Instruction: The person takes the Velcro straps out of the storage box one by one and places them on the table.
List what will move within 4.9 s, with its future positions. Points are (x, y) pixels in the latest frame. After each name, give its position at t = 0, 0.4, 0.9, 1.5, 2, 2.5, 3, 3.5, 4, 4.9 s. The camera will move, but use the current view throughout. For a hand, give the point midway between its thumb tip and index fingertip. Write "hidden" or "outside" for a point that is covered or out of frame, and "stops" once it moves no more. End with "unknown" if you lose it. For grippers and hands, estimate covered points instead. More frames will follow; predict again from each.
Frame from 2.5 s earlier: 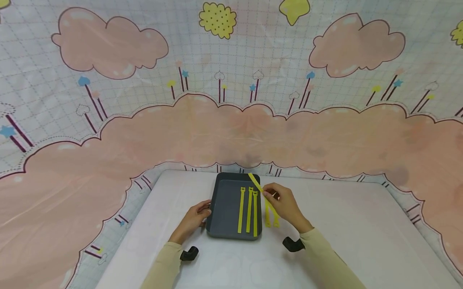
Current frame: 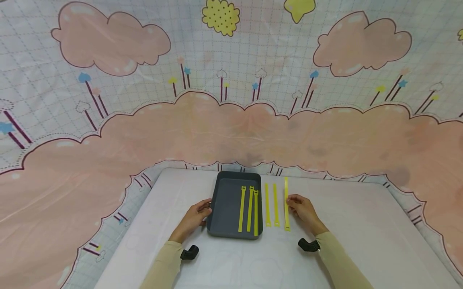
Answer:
right hand: (282, 200) (281, 200) (281, 201) (282, 199) (281, 197) (280, 194) (273, 194) (267, 195) (255, 199) (241, 208)

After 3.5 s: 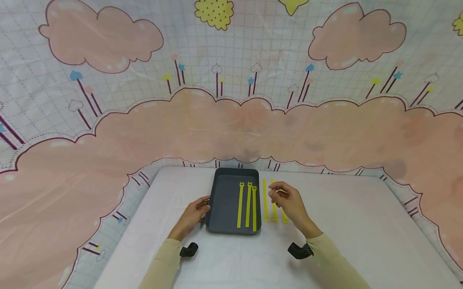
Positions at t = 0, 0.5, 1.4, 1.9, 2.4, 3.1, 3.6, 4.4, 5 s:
right hand: (265, 191) (253, 195) (239, 204) (236, 206) (235, 205) (233, 205) (232, 204) stops

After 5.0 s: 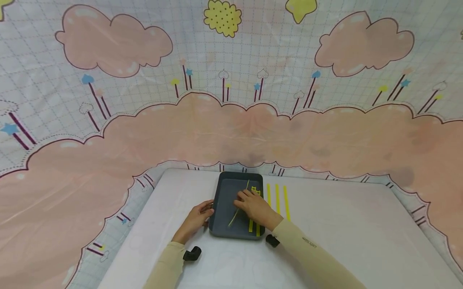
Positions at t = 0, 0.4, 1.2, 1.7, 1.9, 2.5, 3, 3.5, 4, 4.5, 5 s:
yellow Velcro strap: (240, 206) (240, 205) (243, 203) (255, 195) (258, 197) (262, 200) (272, 202) (282, 204) (289, 206) (297, 206) (298, 205)
right hand: (234, 206) (234, 207) (237, 205) (246, 198) (249, 195) (258, 194) (267, 195) (276, 196) (284, 198) (291, 198) (293, 197)

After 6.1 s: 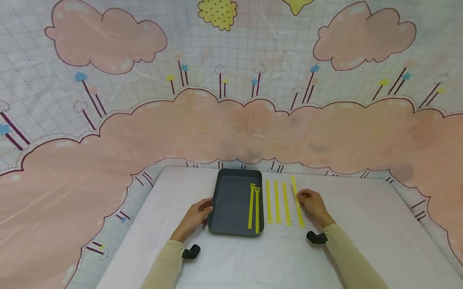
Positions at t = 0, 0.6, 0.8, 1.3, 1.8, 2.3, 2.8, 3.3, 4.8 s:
right hand: (292, 195) (293, 196) (294, 196) (292, 195) (289, 192) (282, 194) (271, 201) (260, 209) (245, 213)

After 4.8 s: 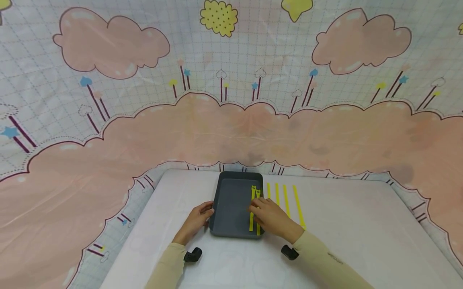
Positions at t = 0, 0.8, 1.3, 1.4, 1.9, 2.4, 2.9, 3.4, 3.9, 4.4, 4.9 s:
yellow Velcro strap: (252, 209) (252, 209) (252, 208) (252, 208) (250, 209) (250, 209) (247, 210) (247, 210) (246, 208) (244, 204) (247, 202)
right hand: (246, 215) (243, 210) (242, 209) (242, 210) (243, 211) (242, 208) (240, 210) (240, 210) (238, 208) (239, 204) (242, 201)

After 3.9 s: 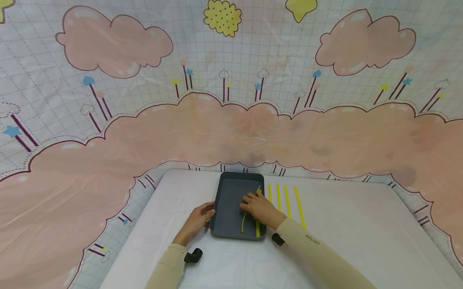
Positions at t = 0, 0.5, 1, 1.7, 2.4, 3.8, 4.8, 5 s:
yellow Velcro strap: (247, 209) (245, 205) (249, 203) (248, 203) (253, 198) (269, 201) (292, 204) (299, 204)
right hand: (239, 209) (240, 205) (243, 201) (243, 202) (246, 199) (262, 197) (287, 198) (293, 199)

